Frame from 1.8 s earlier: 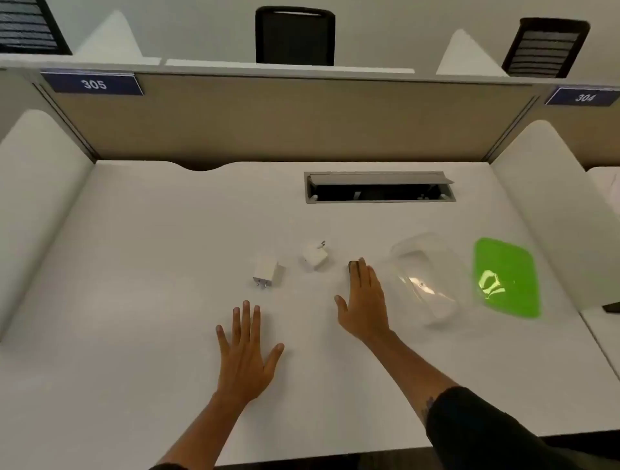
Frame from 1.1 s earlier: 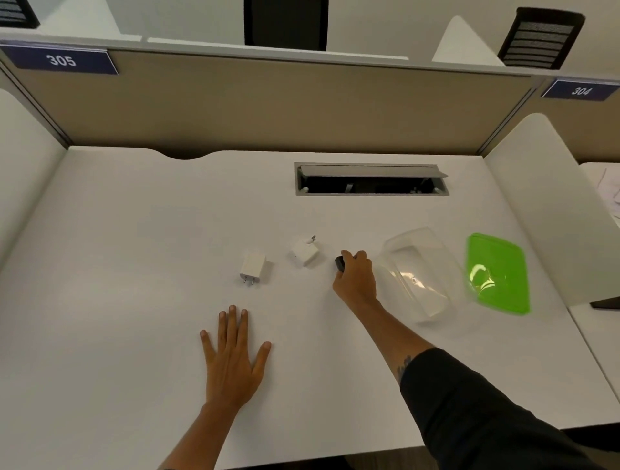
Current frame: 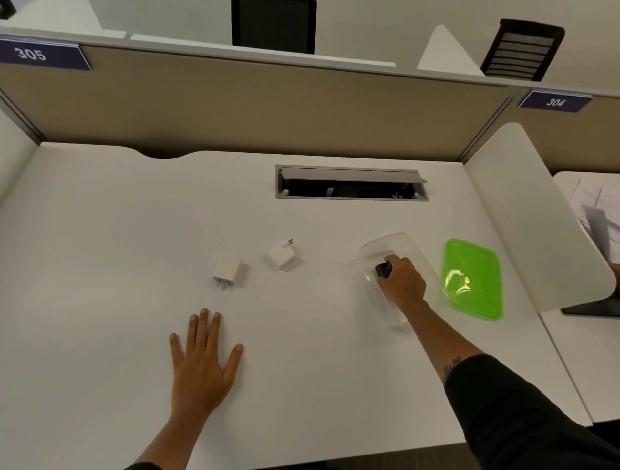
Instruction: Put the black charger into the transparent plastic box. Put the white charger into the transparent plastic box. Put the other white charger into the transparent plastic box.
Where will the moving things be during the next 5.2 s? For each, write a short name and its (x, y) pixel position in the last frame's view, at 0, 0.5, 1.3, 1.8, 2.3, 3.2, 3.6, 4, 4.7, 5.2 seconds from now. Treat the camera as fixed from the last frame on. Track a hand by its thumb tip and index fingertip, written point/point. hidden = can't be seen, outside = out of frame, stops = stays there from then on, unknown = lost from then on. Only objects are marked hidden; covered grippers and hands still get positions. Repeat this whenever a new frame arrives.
white charger: (281, 255) (281, 255) (281, 262) (300, 251) (404, 256) hidden hidden (401, 300) stops
white charger: (227, 269) (227, 269) (227, 269) (227, 269) (227, 269) (227, 269) (227, 269) (227, 269) (226, 278) (279, 249)
right hand: (379, 273)/(387, 259) (387, 251)/(397, 242) (288, 264)/(273, 242) (301, 263)/(304, 238) (391, 266)/(408, 250) (390, 305)/(416, 293) (395, 296)/(420, 284) (297, 265)/(302, 240) (244, 278)/(225, 263) (270, 260)/(286, 241)

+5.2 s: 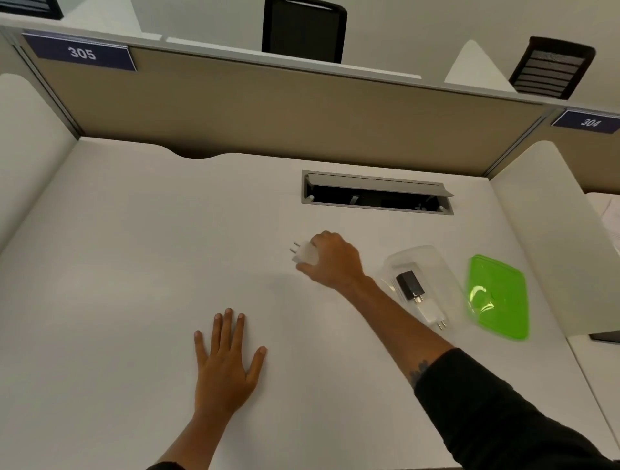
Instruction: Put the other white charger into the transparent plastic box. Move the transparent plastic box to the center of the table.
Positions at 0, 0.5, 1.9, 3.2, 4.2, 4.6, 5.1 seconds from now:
white charger: (307, 254) (427, 264) (399, 275) (295, 288) stops
transparent plastic box: (424, 290) (424, 290) (424, 290) (424, 290) (416, 288) (355, 273) (321, 278)
left hand: (259, 350)/(238, 317) (259, 351)/(238, 317) (259, 350)/(238, 317) (346, 293)/(333, 274) (377, 276)/(365, 260) (317, 279)/(301, 265) (289, 294)/(268, 282)
right hand: (298, 264)/(313, 247) (414, 273)/(434, 274) (393, 281)/(408, 282) (452, 309)/(466, 297) (456, 308)/(451, 300) (400, 272)/(396, 261) (367, 264)/(362, 250)

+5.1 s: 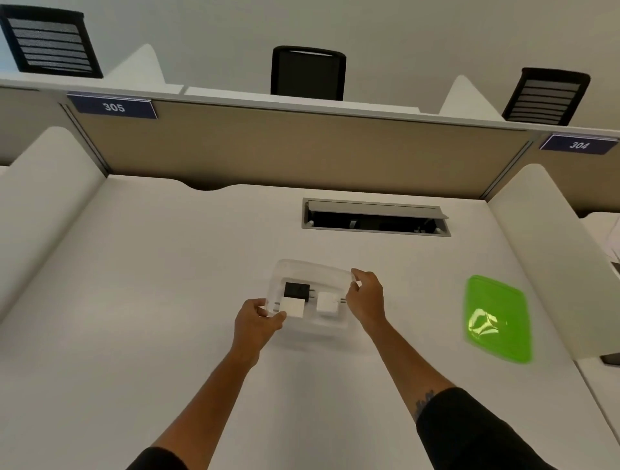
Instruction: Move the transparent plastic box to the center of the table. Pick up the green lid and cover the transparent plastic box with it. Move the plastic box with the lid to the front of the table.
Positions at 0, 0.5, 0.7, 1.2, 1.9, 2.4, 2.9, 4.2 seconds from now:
green plastic lid: (498, 318) (498, 318) (498, 318) (501, 317) (421, 260) (349, 268) (323, 291) (314, 296)
left hand: (285, 313)/(266, 302) (294, 316)/(263, 290) (317, 329)/(292, 289) (333, 349)/(305, 308) (331, 334)/(303, 294) (309, 288)/(292, 259) (291, 300)/(280, 282) (272, 281)/(273, 276)
right hand: (358, 283)/(355, 271) (380, 286)/(386, 274) (426, 307)/(432, 294) (474, 335)/(479, 336) (461, 260)/(463, 258) (392, 239)/(390, 242) (356, 272)/(365, 268) (353, 273)/(353, 272)

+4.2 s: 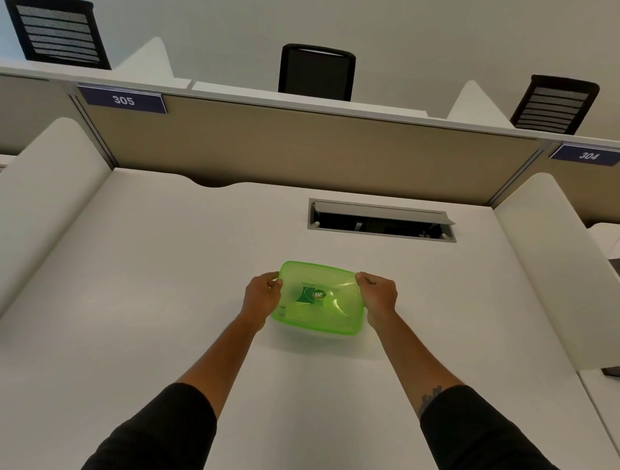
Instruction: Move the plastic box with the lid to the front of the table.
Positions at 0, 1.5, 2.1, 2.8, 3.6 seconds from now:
transparent plastic box: (317, 312) (317, 312) (316, 308) (317, 306) (308, 243)
green plastic lid: (319, 298) (318, 297) (317, 296) (317, 294) (309, 233)
left hand: (278, 281)/(279, 276) (282, 261)/(282, 271) (278, 312)/(273, 312) (279, 309)/(275, 299) (275, 250)/(271, 244)
right hand: (360, 276)/(360, 276) (358, 280)/(359, 290) (349, 325)/(355, 329) (349, 321)/(360, 324) (339, 258)/(345, 260)

